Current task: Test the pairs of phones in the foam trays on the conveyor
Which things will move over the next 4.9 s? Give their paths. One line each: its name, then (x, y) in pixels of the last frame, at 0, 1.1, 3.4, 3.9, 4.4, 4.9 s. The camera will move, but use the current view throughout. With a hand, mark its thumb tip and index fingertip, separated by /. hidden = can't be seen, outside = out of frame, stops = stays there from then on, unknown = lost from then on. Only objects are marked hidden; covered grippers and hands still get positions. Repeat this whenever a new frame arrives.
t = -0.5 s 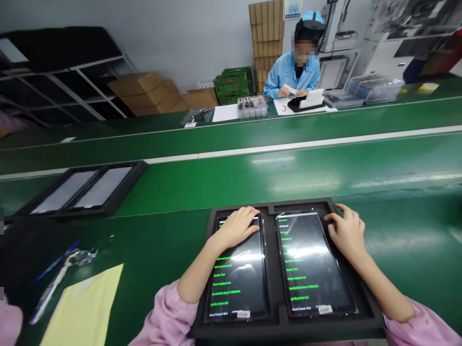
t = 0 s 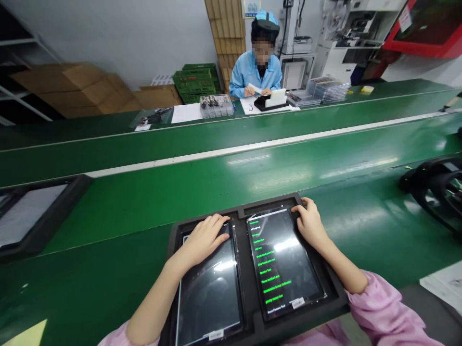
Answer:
black foam tray with two phones: (25, 217) (25, 217) (25, 217) (31, 226) (61, 225) (248, 267)
left hand: (228, 232)/(230, 221) (226, 231)/(230, 220) (168, 197)/(162, 189) (147, 214)/(140, 214) (184, 210)/(181, 219) (170, 277)/(168, 259)
right hand: (303, 218)/(293, 211) (302, 215)/(295, 211) (294, 179)/(291, 182) unknown

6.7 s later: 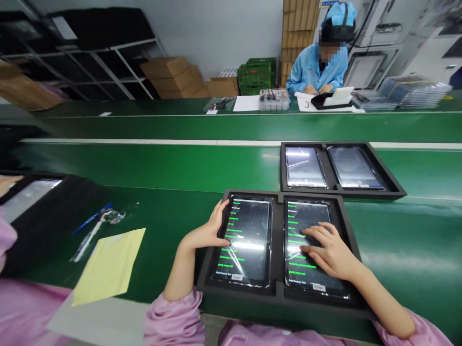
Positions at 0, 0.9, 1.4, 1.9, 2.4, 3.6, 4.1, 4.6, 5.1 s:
left hand: (230, 241)/(225, 199) (229, 217)/(221, 198) (265, 209)/(268, 209) (269, 218)/(265, 218) (262, 207)/(258, 213) (258, 201)/(249, 199) (257, 201)/(250, 200) (249, 197)/(252, 198) (257, 217)/(270, 218)
right hand: (314, 248)/(302, 249) (322, 239)/(310, 237) (334, 213)/(320, 211) (316, 218)/(311, 211) (333, 207)/(321, 210) (311, 205)/(323, 205) (309, 204)/(322, 205) (328, 208)/(328, 204) (340, 225)/(334, 227)

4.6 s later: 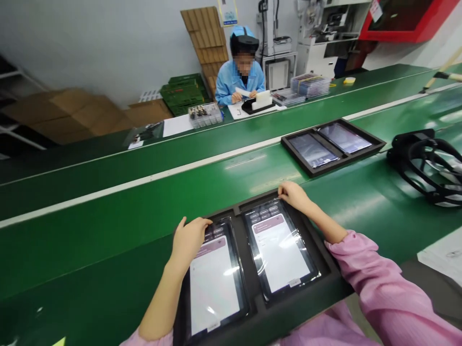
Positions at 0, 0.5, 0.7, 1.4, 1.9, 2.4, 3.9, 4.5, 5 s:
left hand: (205, 226)/(211, 224) (220, 242)/(235, 236) (221, 240)/(235, 234) (221, 234)/(234, 231) (229, 263)/(235, 233) (230, 238)/(234, 232) (224, 232)/(233, 231) (222, 231)/(230, 227) (223, 231)/(230, 226)
right hand: (283, 200)/(281, 196) (296, 210)/(293, 214) (298, 211)/(292, 214) (300, 211)/(290, 210) (281, 229)/(280, 236) (285, 217)/(280, 228) (271, 182)/(271, 198) stops

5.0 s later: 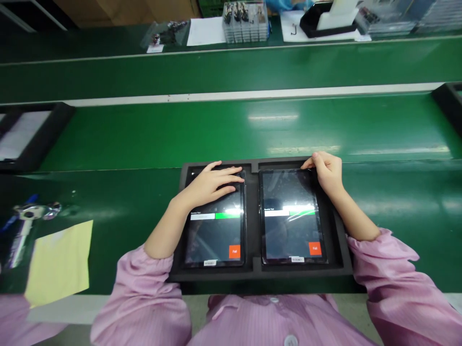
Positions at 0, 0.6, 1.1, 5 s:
left hand: (235, 185)/(243, 181) (221, 166)/(210, 173) (197, 154)/(191, 145) (271, 178)/(277, 169)
right hand: (313, 150)/(302, 169) (311, 152)/(306, 159) (313, 157)/(315, 147) unknown

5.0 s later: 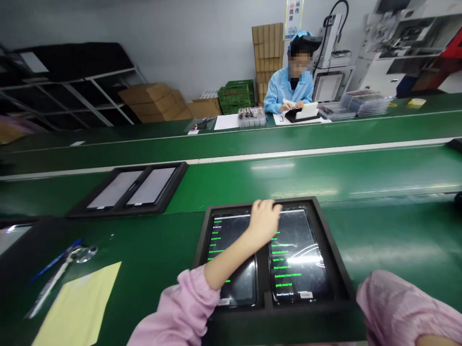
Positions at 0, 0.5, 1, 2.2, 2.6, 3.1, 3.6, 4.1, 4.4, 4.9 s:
black foam tray with two phones: (264, 258) (264, 258) (261, 253) (287, 175) stops
black foam tray with two phones: (133, 188) (133, 188) (133, 188) (218, 224) (258, 264) (266, 260) stops
left hand: (275, 215)/(279, 209) (314, 221)/(312, 214) (271, 188)/(277, 189) (272, 272)/(275, 276) (195, 266)/(197, 250) (207, 277)/(214, 263) (203, 265)/(189, 248) (208, 263)/(199, 245) (205, 266)/(206, 249) (218, 269)/(222, 252)

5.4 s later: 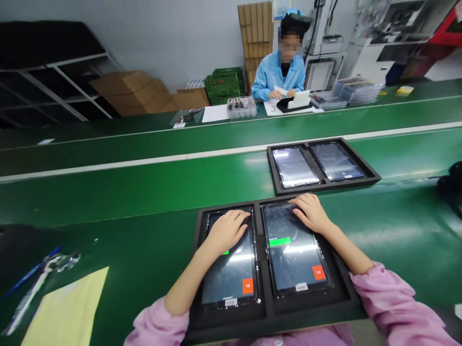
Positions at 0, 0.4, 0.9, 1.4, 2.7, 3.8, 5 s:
left hand: (243, 226)/(248, 217) (249, 231)/(255, 216) (249, 229)/(244, 231) (235, 214)/(235, 219) (234, 212)/(241, 209) (235, 216)/(245, 212) (239, 209)/(247, 213)
right hand: (294, 209)/(289, 206) (290, 218)/(287, 212) (295, 216)/(293, 217) (303, 201)/(299, 204) (285, 201)/(297, 199) (310, 209)/(304, 209) (302, 216)/(294, 211)

